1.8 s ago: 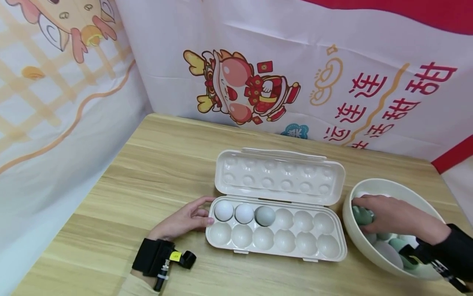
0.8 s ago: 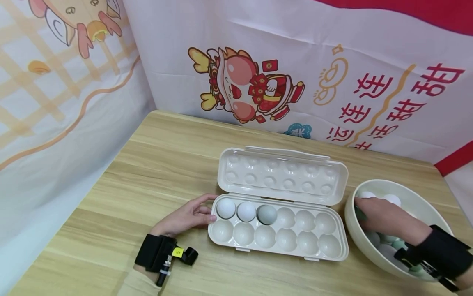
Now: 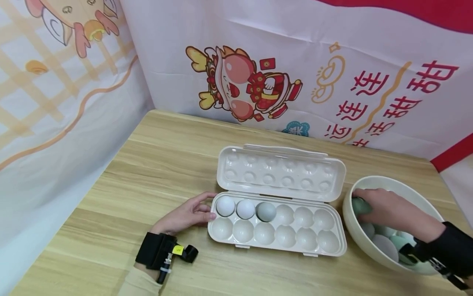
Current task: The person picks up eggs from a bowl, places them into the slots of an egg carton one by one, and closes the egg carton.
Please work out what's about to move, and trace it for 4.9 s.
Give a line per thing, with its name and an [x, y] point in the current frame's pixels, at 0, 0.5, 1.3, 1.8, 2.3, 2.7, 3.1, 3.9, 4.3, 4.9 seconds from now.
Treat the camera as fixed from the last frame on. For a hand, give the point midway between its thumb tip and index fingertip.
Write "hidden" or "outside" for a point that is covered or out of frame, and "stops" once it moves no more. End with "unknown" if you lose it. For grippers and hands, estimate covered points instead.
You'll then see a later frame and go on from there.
green egg: [361, 206] [364, 202] [350, 196] [325, 201] [303, 211] [296, 214] [292, 213] [284, 215] stops
right hand: [348, 212] [351, 208] [336, 199] [314, 203] [296, 215] [288, 217] [284, 217] [275, 220] [278, 219] [295, 212]

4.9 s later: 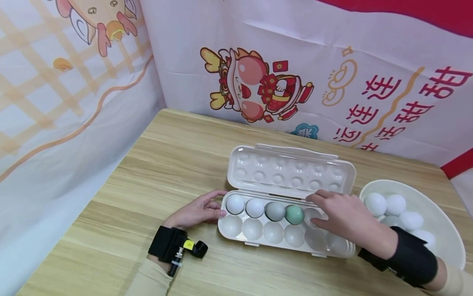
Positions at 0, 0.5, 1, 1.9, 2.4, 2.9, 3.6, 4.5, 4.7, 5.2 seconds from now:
white egg: [395, 205] [395, 205] [395, 205] [395, 205] [395, 205] [380, 201] [374, 205] [383, 205] stops
right hand: [305, 212] [320, 209] [336, 208] [376, 207] [375, 205] [367, 205] [364, 211] [373, 212] stops

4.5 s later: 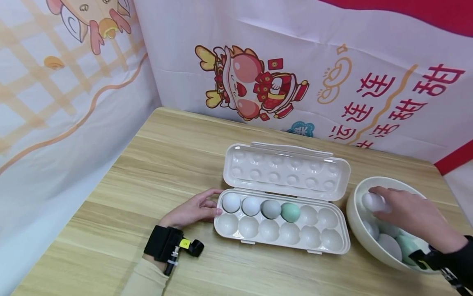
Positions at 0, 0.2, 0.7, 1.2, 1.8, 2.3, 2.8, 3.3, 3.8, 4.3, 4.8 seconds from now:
white egg: [376, 202] [377, 201] [375, 200] [364, 199] [343, 203] [328, 209] [321, 213] [312, 214] stops
right hand: [367, 209] [367, 207] [364, 207] [355, 204] [335, 206] [322, 207] [316, 216] [307, 216] [304, 216] [307, 215] [316, 213]

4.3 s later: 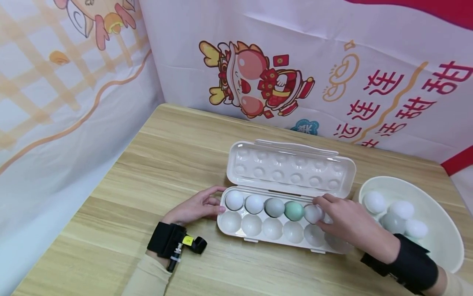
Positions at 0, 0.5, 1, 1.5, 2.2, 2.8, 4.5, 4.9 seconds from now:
right hand: [311, 215] [321, 213] [331, 211] [349, 208] [369, 205] [369, 199] [368, 204] [368, 204]

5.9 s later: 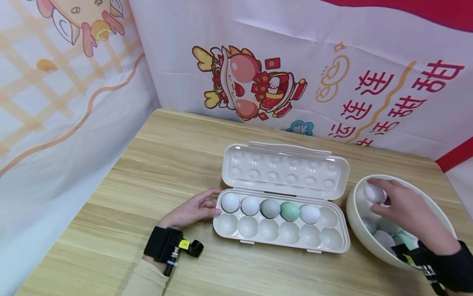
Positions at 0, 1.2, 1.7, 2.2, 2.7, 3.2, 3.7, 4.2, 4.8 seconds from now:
white egg: [375, 192] [368, 192] [347, 202] [336, 210] [334, 213] [332, 217] stops
right hand: [364, 195] [360, 195] [339, 204] [332, 211] [330, 213] [327, 219] [324, 217] [326, 214] [344, 209]

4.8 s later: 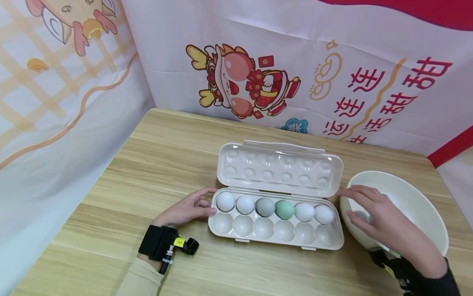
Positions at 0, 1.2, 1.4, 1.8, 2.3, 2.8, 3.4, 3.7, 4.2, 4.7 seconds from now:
white egg: [384, 201] [384, 201] [384, 201] [384, 201] [384, 201] [377, 202] [375, 199] [373, 199] [375, 194] [368, 196]
right hand: [337, 205] [377, 190] [376, 190] [373, 196] [371, 203] [367, 202] [366, 201] [363, 202] [364, 198] [357, 200]

